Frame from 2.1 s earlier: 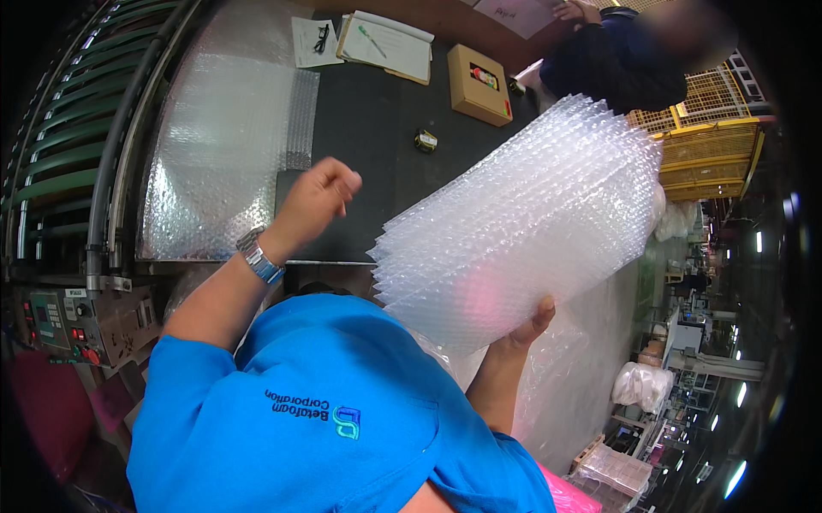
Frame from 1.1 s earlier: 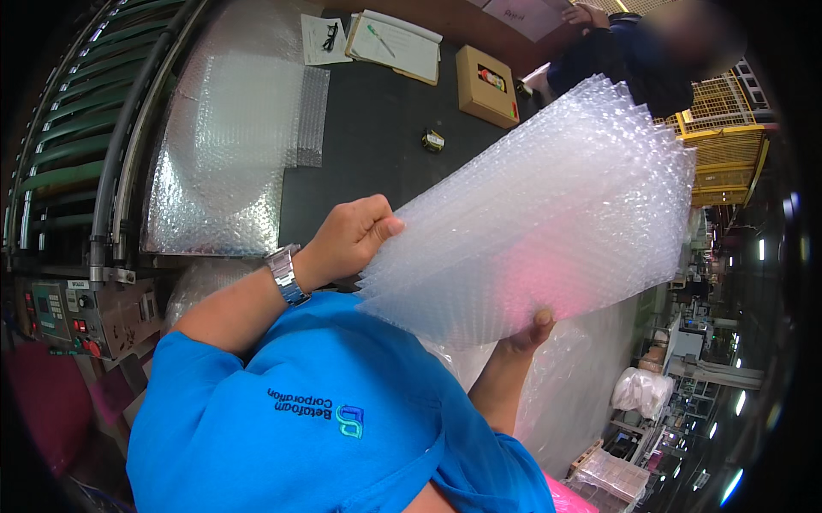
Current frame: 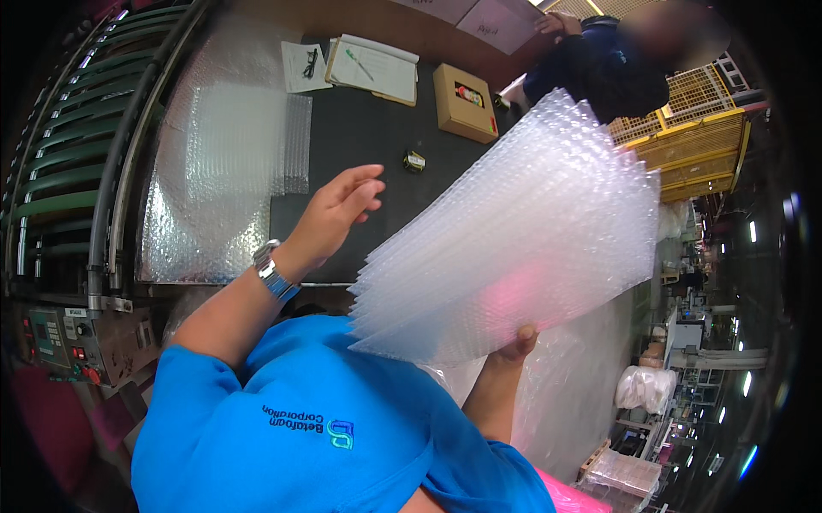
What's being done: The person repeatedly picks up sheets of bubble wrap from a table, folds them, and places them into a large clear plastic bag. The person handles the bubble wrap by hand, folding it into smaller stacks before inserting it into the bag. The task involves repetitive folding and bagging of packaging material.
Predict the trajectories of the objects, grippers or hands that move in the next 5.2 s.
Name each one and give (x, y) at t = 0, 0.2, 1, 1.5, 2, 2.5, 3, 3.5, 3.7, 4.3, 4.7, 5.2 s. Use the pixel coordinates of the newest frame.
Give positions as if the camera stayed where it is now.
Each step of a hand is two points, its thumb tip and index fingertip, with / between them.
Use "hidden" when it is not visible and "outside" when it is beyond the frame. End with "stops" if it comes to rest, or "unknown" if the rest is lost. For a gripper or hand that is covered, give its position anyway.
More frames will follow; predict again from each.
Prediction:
stack of clear bubble wrap sheets: (514, 237) (488, 233) (457, 239) (454, 232) (435, 219) (425, 188) (409, 193) (369, 188) (414, 198) (311, 180) (288, 180) (289, 192)
left hand: (369, 186)/(376, 170) (458, 131)/(460, 129) (386, 92)/(395, 104) (375, 72)/(385, 86) (365, 209)/(365, 184) (333, 212)/(324, 169) (300, 205)/(309, 183) (271, 165)/(307, 165) (268, 164)/(304, 164) (213, 187)/(263, 173) (206, 192)/(253, 186) (206, 193)/(251, 188)
right hand: (527, 331)/(523, 280) (504, 330)/(512, 273) (483, 309)/(490, 260) (486, 308)/(487, 258) (446, 246)/(480, 211) (520, 197)/(507, 206) (535, 189)/(516, 194) (526, 210)/(511, 211) (491, 209)/(475, 211) (474, 207)/(458, 214) (412, 193)/(396, 206) (444, 217)/(427, 231)

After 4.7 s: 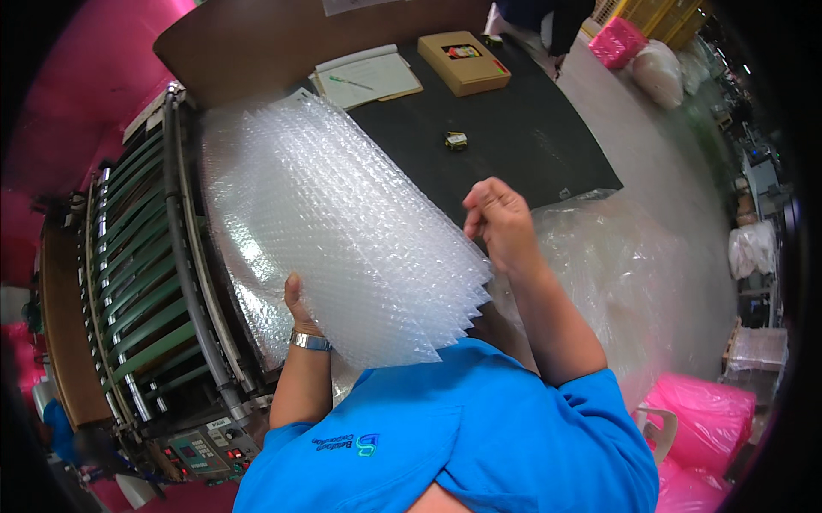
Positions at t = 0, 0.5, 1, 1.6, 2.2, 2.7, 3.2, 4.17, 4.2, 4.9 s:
stack of clear bubble wrap sheets: (362, 235) (368, 243) (426, 227) (673, 240) (671, 385) (655, 355) hidden hidden hidden hidden
stack of clear bubble wrap sheets: (291, 208) (291, 208) (291, 208) (291, 208) (291, 208) (291, 208) (291, 208) (286, 216) (286, 216) (359, 208)
large clear plastic bag: (591, 289) (591, 289) (611, 310) (627, 350) (636, 340) (599, 304) (616, 260) stops
left hand: (291, 277)/(329, 247) (291, 277)/(328, 249) (346, 249)/(366, 228) (616, 254)/(616, 236) (643, 375)/(640, 330) (561, 387)/(559, 377) outside (262, 236)/(248, 232) (260, 236)/(242, 233) (342, 227)/(338, 229)
right hand: (477, 187)/(469, 205) (515, 193)/(506, 213) (563, 274)/(578, 253) (710, 385)/(730, 364) (720, 385)/(745, 373) (616, 344)/(633, 310) (567, 339)/(571, 312) (358, 184)/(367, 193) (349, 186)/(359, 197) (379, 194)/(387, 185)

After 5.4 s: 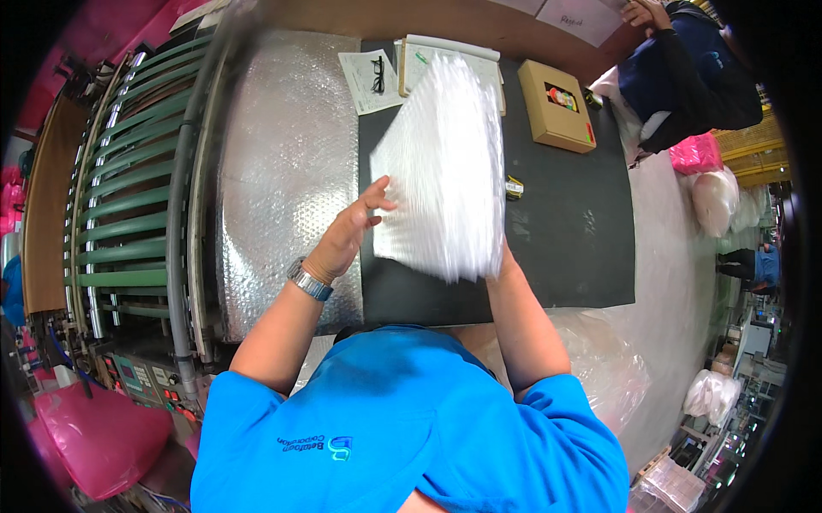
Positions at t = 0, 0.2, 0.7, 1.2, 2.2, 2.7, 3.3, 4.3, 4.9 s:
stack of clear bubble wrap sheets: (443, 173) (424, 223) (426, 206) (428, 215) (446, 276) (464, 273) (478, 276) (481, 260) (519, 237)
left hand: (367, 215)/(387, 198) (385, 219)/(389, 223) (394, 229)/(392, 214) (409, 243)/(396, 208) (349, 176)/(356, 193) (334, 144)/(356, 160) (362, 202)/(376, 224) (313, 243)/(328, 242) (295, 276)/(311, 280)
right hand: (496, 196)/(440, 188) (491, 205)/(442, 191) (465, 215)/(441, 198) (445, 227)/(470, 194) (504, 313)/(506, 263) (521, 318)/(521, 254) (535, 311)/(534, 242) (545, 288)/(527, 241) (578, 276)/(546, 234)

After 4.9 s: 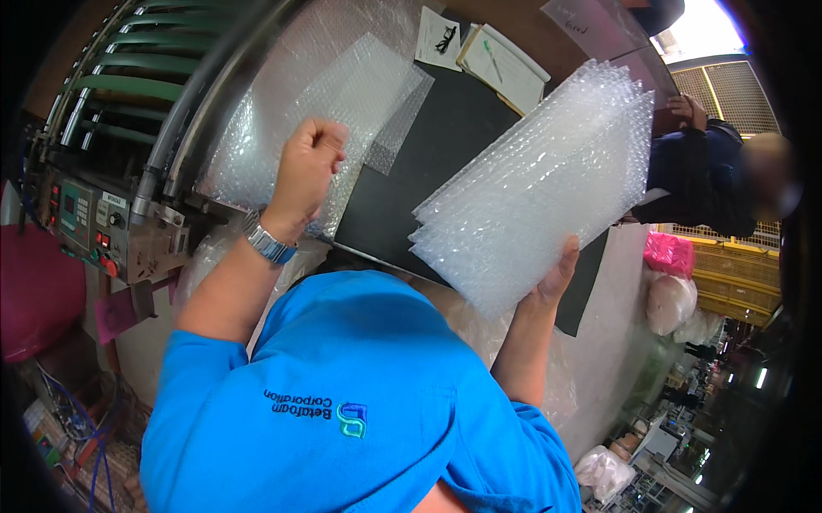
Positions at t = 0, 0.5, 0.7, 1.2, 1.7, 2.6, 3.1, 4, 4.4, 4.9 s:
stack of clear bubble wrap sheets: (539, 186) (536, 187) (529, 185) (503, 180) (467, 186) (459, 176) (428, 150) (409, 133) (413, 140) (416, 150)
left hand: (338, 120)/(345, 137) (360, 131)/(360, 156) (413, 206)/(394, 213) (363, 176)/(354, 197) (333, 173)/(337, 193) (338, 110)/(349, 134) (369, 164)/(372, 145) (331, 181)/(338, 148) (334, 189)/(340, 151) (339, 195)/(351, 159)
right hand: (575, 242)/(551, 207) (573, 243)/(557, 207) (566, 239)/(550, 203) (526, 229)/(557, 205) (495, 216)/(525, 194) (490, 209)/(522, 181) (489, 189)/(508, 167) (496, 201)/(494, 198) (512, 201)/(497, 211) (516, 171)/(504, 173)

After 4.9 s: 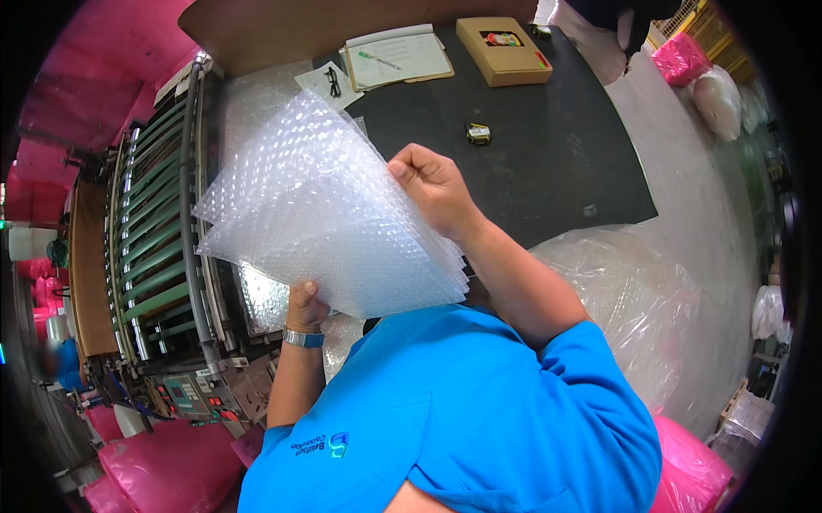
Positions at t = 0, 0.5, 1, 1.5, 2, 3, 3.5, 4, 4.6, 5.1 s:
stack of clear bubble wrap sheets: (327, 215) (329, 214) (255, 191) (330, 193) (268, 183) (309, 204) (318, 213) (326, 223) (323, 235) (400, 232)
left hand: (313, 284)/(318, 247) (310, 282)/(316, 246) (263, 274)/(264, 237) (326, 258)/(312, 242) (226, 234)/(240, 208) (260, 257)/(289, 224) unknown
right hand: (393, 164)/(392, 172) (400, 142)/(397, 151) (396, 229)/(395, 178) (629, 79)/outside (468, 228)/(468, 239) (479, 157)/(470, 185) (491, 168)/(488, 193) (436, 178)/(405, 199) (411, 206)/(413, 221) (449, 273)/(487, 201)

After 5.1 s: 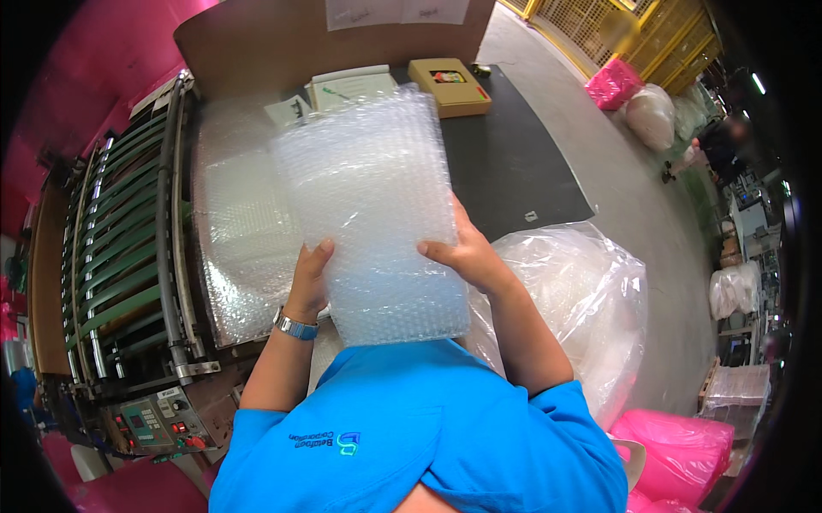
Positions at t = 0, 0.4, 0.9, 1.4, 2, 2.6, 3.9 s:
stack of clear bubble wrap sheets: (376, 218) (518, 239) (603, 301) (604, 306) (604, 309) (611, 307) (674, 318)
left hand: (328, 241)/(340, 224) (476, 228)/(477, 211) (551, 291)/(555, 303) (595, 256)/(588, 270) (602, 206)/(585, 214) (571, 244)/(557, 259) (540, 326)/(543, 311)
right hand: (423, 245)/(446, 193) (549, 276)/(547, 242) (622, 336)/(601, 315) (626, 346)/(610, 324) (625, 347)/(608, 326) (631, 339)/(625, 324) (677, 353)/(670, 333)

